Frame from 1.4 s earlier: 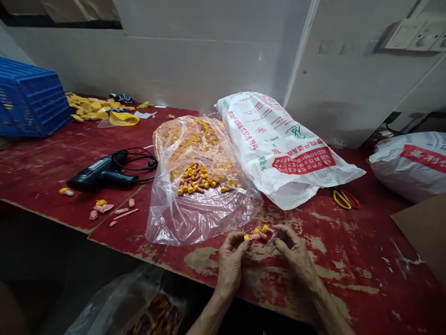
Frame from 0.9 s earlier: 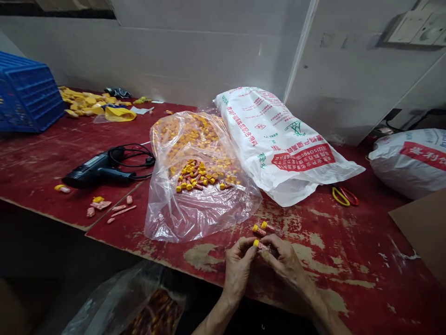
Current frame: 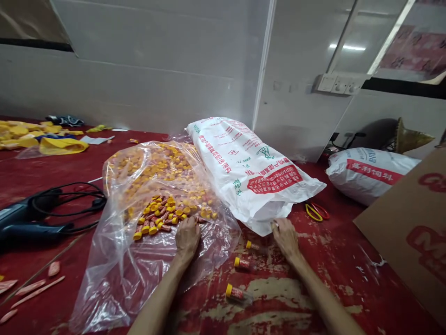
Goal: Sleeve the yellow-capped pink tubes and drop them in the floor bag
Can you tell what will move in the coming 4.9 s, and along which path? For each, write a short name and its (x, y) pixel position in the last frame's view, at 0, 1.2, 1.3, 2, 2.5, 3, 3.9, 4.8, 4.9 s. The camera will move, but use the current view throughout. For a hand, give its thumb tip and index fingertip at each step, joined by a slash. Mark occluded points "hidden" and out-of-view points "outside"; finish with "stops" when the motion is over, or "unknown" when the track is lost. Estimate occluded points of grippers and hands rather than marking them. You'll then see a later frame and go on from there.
yellow-capped pink tube: (236, 293) (247, 289) (249, 274) (221, 279) stops
yellow-capped pink tube: hidden hidden hidden hidden (206, 255) (240, 273) (257, 291) (240, 267) (240, 267)
yellow-capped pink tube: hidden hidden hidden hidden hidden hidden hidden (202, 229) (208, 246)
clear plastic sleeve: hidden hidden hidden hidden hidden (257, 274) (264, 288) (253, 267) (253, 267)
left hand: (196, 223)/(199, 221) (240, 296)/(247, 287) (229, 274)/(236, 271) (196, 229)/(200, 230) (204, 255)/(200, 252) (239, 273)/(234, 266) (249, 287)/(254, 284) (201, 236)/(200, 232) (209, 249)/(207, 246)
right hand: (273, 225)/(272, 224) (245, 295)/(239, 290) (253, 277)/(247, 270) (265, 205)/(262, 205) (264, 217)/(263, 212) (264, 277)/(258, 267) (258, 290)/(258, 284) (260, 272)/(255, 263) (258, 271)/(253, 263)

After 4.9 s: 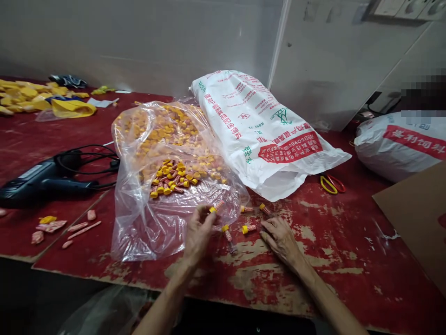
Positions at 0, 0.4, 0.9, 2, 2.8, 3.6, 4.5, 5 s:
yellow-capped pink tube: (216, 207) (236, 213) (245, 216) (238, 225) (259, 244) (253, 247) (260, 239) (260, 239)
clear plastic sleeve: hidden hidden hidden hidden (272, 243) (262, 248) (267, 243) (267, 243)
left hand: (217, 210)/(215, 208) (236, 216)/(234, 214) (245, 218)/(243, 215) (236, 229)/(233, 224) (255, 247)/(253, 238) (249, 249)/(248, 241) (174, 193)/(181, 189) (189, 212)/(191, 211)
right hand: (263, 232)/(259, 225) (255, 227)/(251, 221) (251, 231)/(249, 231) (283, 170)/(283, 167) (273, 245)/(265, 239) (270, 251)/(262, 245) (282, 226)/(277, 217) (270, 174)/(268, 170)

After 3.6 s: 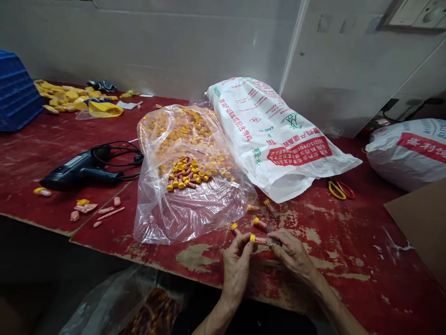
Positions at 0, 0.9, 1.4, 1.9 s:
yellow-capped pink tube: (259, 239) (265, 233) stops
left hand: (254, 240)/(254, 235) (188, 186)/(194, 184) (200, 204)/(202, 205) (202, 210)/(201, 206)
right hand: (274, 245)/(267, 240) (287, 224)/(282, 216) (277, 175)/(275, 172) (279, 182)/(277, 181)

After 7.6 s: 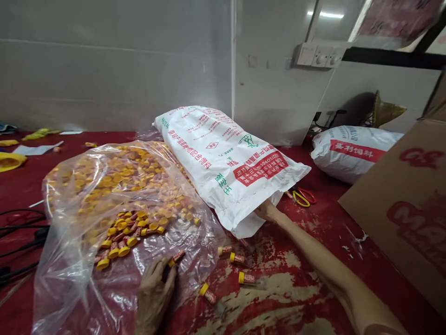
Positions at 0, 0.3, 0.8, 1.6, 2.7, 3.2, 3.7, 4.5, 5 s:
yellow-capped pink tube: hidden hidden (280, 223) (271, 226) stops
yellow-capped pink tube: (176, 258) (175, 260) (176, 259) (179, 282) (245, 309) (243, 293) stops
yellow-capped pink tube: hidden hidden hidden hidden hidden hidden hidden (230, 294) (258, 283)
left hand: (173, 264)/(174, 258) (173, 265)/(174, 259) (174, 265)/(174, 258) (177, 296)/(171, 285) (227, 327)/(233, 310) (186, 283)/(195, 272) (195, 230)/(203, 228) (228, 301)/(232, 289) (199, 274)/(208, 268)
right hand: (253, 203)/(255, 202) (283, 195)/(281, 195) (280, 215)/(278, 213) (291, 249)/(290, 241) (252, 322)/(243, 307) (248, 218)/(246, 214) (243, 212)/(241, 209) (251, 301)/(242, 288) (264, 295)/(259, 281)

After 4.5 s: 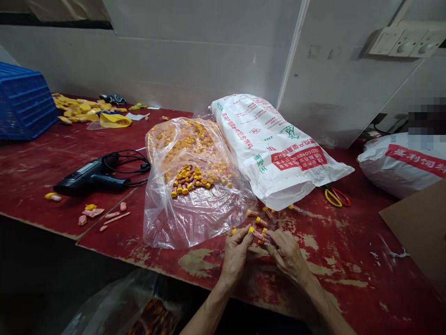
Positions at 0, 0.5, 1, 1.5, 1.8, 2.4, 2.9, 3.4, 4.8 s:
yellow-capped pink tube: (256, 233) (276, 239) stops
yellow-capped pink tube: hidden hidden hidden (221, 210) (243, 225) (253, 235) (261, 241) (267, 247) (276, 268)
clear plastic sleeve: hidden hidden hidden hidden (281, 219) (279, 231) (271, 242) (276, 249) (285, 268)
left hand: (256, 233)/(258, 230) (235, 215)/(240, 215) (227, 184)/(231, 185) (223, 209)/(218, 207) (241, 226)/(235, 220) (252, 237)/(248, 232) (257, 242)/(253, 238) (261, 248)/(264, 243) (185, 191)/(182, 189)
right hand: (270, 244)/(264, 234) (280, 248)/(277, 238) (288, 224)/(284, 217) (288, 189)/(286, 187) (276, 213)/(272, 206) (280, 229)/(278, 223) (275, 245)/(275, 239) (273, 252)/(275, 245) unknown

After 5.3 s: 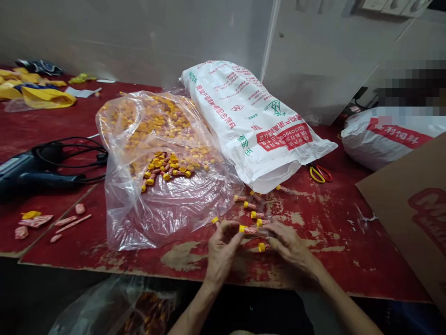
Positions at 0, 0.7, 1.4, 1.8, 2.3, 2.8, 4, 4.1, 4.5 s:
yellow-capped pink tube: (248, 230) (279, 219) (286, 205) stops
yellow-capped pink tube: hidden hidden (161, 180) (195, 199) (249, 229) (258, 242) hidden hidden (290, 196)
yellow-capped pink tube: hidden hidden hidden hidden hidden hidden (195, 211) (207, 217) (244, 230)
left hand: (242, 232)/(237, 225) (172, 192)/(176, 189) (165, 186)/(156, 182) unknown
right hand: (269, 237)/(261, 228) (283, 219)/(281, 211) (260, 168)/(260, 166) unknown

